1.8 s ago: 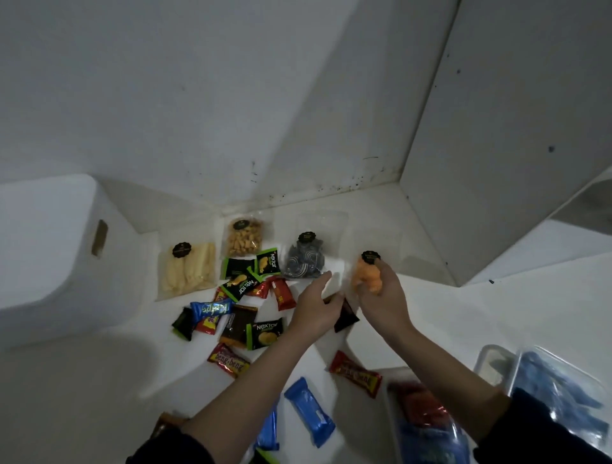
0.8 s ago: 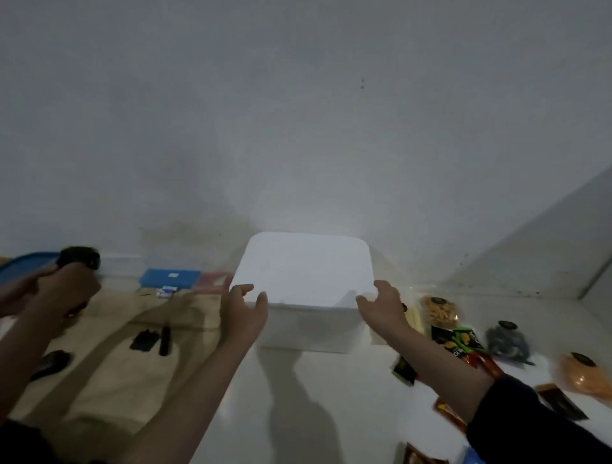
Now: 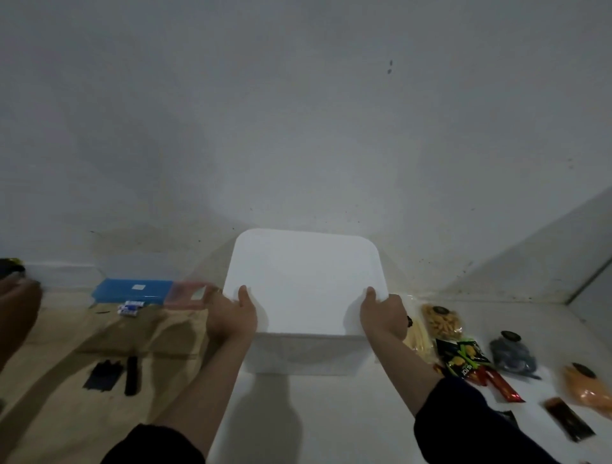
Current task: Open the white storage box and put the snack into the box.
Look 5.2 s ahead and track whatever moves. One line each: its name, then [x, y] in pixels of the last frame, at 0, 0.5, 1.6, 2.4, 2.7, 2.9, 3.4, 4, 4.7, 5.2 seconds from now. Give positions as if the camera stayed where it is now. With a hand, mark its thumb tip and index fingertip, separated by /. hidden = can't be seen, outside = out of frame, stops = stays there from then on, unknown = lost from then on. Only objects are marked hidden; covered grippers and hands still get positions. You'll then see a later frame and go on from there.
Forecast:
white box lid: [306, 282] [308, 271] outside [256, 451] stops
clear pouch of yellow sticks: [414, 334] [414, 334] [414, 334] [414, 334] [414, 334] [414, 334] [404, 323] [458, 298] [353, 272] [356, 294]
clear pouch of dark snacks: [513, 354] [513, 354] [513, 354] [513, 354] [513, 354] [513, 354] [507, 354] [534, 337] [445, 296] [434, 298]
left hand: [242, 286]/[214, 292] [232, 295]/[212, 291] outside [373, 446]/[342, 417] [435, 395]/[407, 376] [446, 360]/[416, 345] [430, 333]/[383, 312] [484, 317]/[423, 276] [367, 267]/[339, 243] [360, 309]/[339, 279]
right hand: [374, 288]/[389, 302] [386, 291]/[399, 291] outside outside/[459, 454] [507, 429]/[502, 415] [509, 381]/[505, 371] [501, 342]/[523, 348] [523, 330]/[544, 323] [470, 259]/[465, 267] [454, 267]/[452, 275]

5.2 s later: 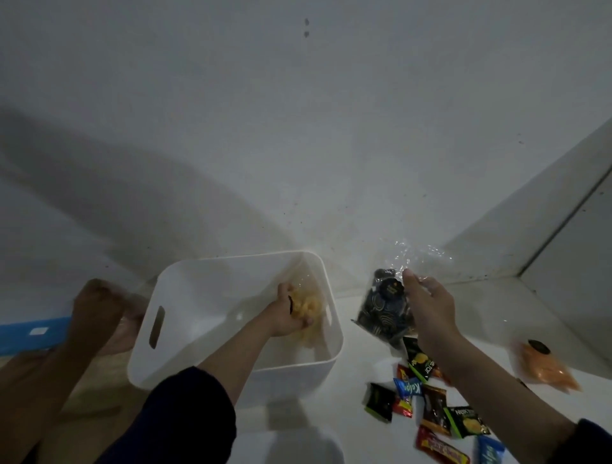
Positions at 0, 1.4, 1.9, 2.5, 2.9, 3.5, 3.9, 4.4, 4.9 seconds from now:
clear pouch of yellow sticks: [306, 304] [309, 324] stops
clear pouch of dark snacks: [387, 306] [283, 325] [283, 331] stops
clear pouch of golden snacks: [403, 315] [403, 315] [403, 315] [403, 315] [406, 307] [460, 297] [363, 315] [232, 315] [258, 318]
clear pouch of orange snacks: [545, 365] [545, 365] [545, 365] [535, 354] [516, 363] [521, 343] [428, 328] [287, 318] [293, 301]
left hand: [312, 322]/[287, 288] [276, 308]/[266, 297] [342, 278]/[329, 267] [435, 326]/[405, 316] [426, 312]/[385, 302] [467, 290]/[433, 279] [375, 288]/[348, 282] [246, 318]/[209, 285] [257, 332]/[257, 295]
right hand: [405, 270]/[404, 278] [282, 284]/[294, 262] [398, 298]/[404, 281] [539, 351]/[546, 342] [516, 353]/[547, 353] [522, 332]/[551, 328] [451, 283]/[440, 292] [303, 283]/[315, 300] [302, 274]/[317, 294]

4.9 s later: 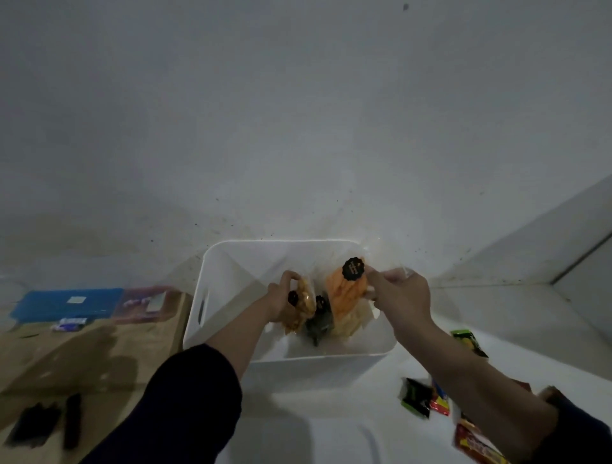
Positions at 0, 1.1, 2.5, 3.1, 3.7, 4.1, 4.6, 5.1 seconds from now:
clear pouch of orange snacks: [347, 289] [272, 317] [292, 306] stops
clear tub of red and blue snacks: outside outside outside outside outside outside [564, 439] [325, 328]
clear tub of light blue snacks: outside outside outside outside outside outside [580, 375] [330, 272]
left hand: [297, 318]/[297, 281] [270, 320]/[266, 310] outside outside outside outside outside [339, 310]/[316, 318]
right hand: [363, 262]/[372, 284] [299, 289]/[294, 287] outside outside outside outside outside [397, 306]/[394, 326]

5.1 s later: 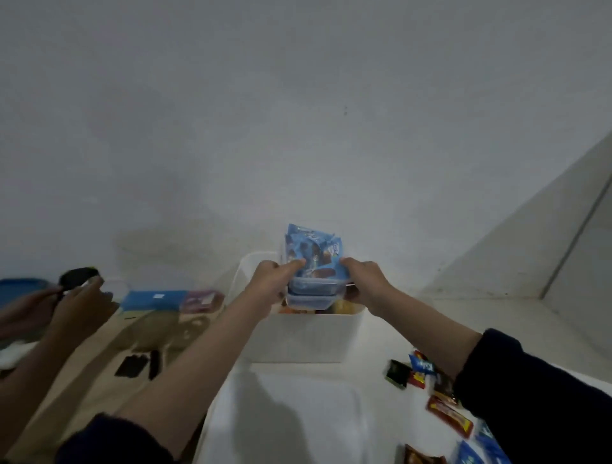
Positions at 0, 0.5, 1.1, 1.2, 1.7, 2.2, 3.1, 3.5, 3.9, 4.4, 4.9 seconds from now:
clear tub of red and blue snacks: [313, 297] [266, 307] [266, 319] [266, 320] hidden hidden hidden hidden hidden hidden hidden
clear tub of light blue snacks: [315, 258] [276, 287] [278, 299] [279, 300] [277, 311] [276, 298] [272, 296] stops
bunch of brown and blue snack packets: outside outside outside outside outside outside outside outside [437, 457] [433, 460] [436, 463]
left hand: [304, 259]/[296, 270] [266, 292]/[259, 291] [267, 304]/[257, 294] [264, 303]/[259, 290] [261, 317]/[272, 293] [275, 297]/[274, 291] outside outside outside/[454, 456] outside/[441, 461] outside/[442, 458]
right hand: [340, 262]/[339, 273] [286, 291]/[272, 293] [290, 305]/[280, 307] [289, 306]/[279, 309] [289, 318]/[281, 319] [298, 289]/[301, 295] outside outside outside/[506, 431] outside outside

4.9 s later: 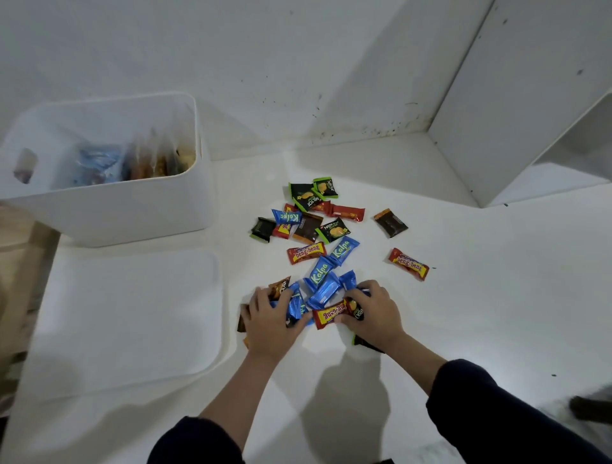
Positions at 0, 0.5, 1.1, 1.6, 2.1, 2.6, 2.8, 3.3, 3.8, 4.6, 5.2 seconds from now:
bunch of brown and blue snack packets: [284, 299] [265, 266] [89, 127] [133, 173] hidden hidden hidden hidden hidden hidden hidden
bunch of red, green and blue snack packets: [344, 304] [325, 271] [150, 127] hidden hidden hidden hidden hidden hidden hidden hidden
brown snack packet with orange ends: hidden [278, 336] [278, 336] [278, 336] [278, 336] [284, 335] [283, 313] [281, 265] hidden hidden hidden
black and green snack packet: [366, 342] [366, 342] hidden hidden hidden hidden [354, 336] [396, 275] hidden hidden hidden
red and yellow snack bar: [408, 263] [408, 263] [408, 263] [408, 263] [408, 263] [408, 263] [408, 263] [397, 254] hidden hidden hidden
bunch of blue and black snack packets: [278, 223] [278, 223] [278, 223] [278, 223] [278, 223] [278, 223] [278, 223] [278, 223] [281, 225] [301, 250] [201, 202]
bunch of blue and green snack packets: [339, 241] [339, 241] [339, 241] [339, 241] [339, 241] [339, 241] [339, 241] [339, 241] [339, 233] [351, 238] [249, 170]
left hand: [310, 314]/[290, 294] [274, 280]/[266, 252] [114, 137]/[83, 108] [133, 149]/[125, 169] [177, 194]/[172, 182] [295, 339]/[281, 300] [310, 344]/[288, 320] [330, 274]/[287, 251] [316, 263]/[292, 225] [299, 263]/[296, 257] [198, 210]/[189, 206]
right hand: [335, 318]/[344, 297] [314, 274]/[329, 268] [149, 149]/[146, 128] [147, 157]/[143, 108] [218, 195]/[225, 165] [330, 324]/[356, 292] [340, 332]/[366, 299] [368, 285]/[399, 233] [333, 252]/[332, 210] [349, 245]/[356, 242] [242, 185]/[252, 185]

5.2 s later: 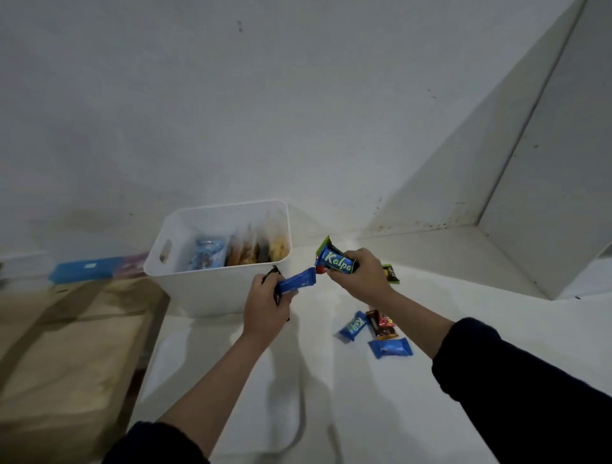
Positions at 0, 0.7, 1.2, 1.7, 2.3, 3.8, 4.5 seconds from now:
bunch of blue and black snack packets: [290, 283] [235, 255] hidden hidden hidden hidden hidden
bunch of blue and green snack packets: [335, 259] [254, 248] hidden hidden hidden hidden hidden
red snack bar: hidden [229, 313] [229, 313] [255, 315] [281, 317] hidden hidden
bunch of green, blue and red snack packets: hidden hidden hidden hidden [367, 277] [369, 275] [370, 296]
bunch of brown, red and green snack packets: [384, 330] [384, 330] [384, 330] [384, 330] [389, 311] [398, 277] [408, 306]
left hand: [292, 291]/[285, 286] [243, 257]/[229, 234] [221, 223]/[208, 219] [256, 315]/[242, 308] [317, 322]/[293, 324] [365, 291]/[367, 274] [350, 311]/[361, 298]
right hand: [331, 271]/[338, 272] [257, 256]/[260, 234] [248, 207]/[268, 202] [317, 284]/[338, 277] [357, 332]/[379, 296] [388, 297]/[391, 277] [411, 331]/[408, 314]

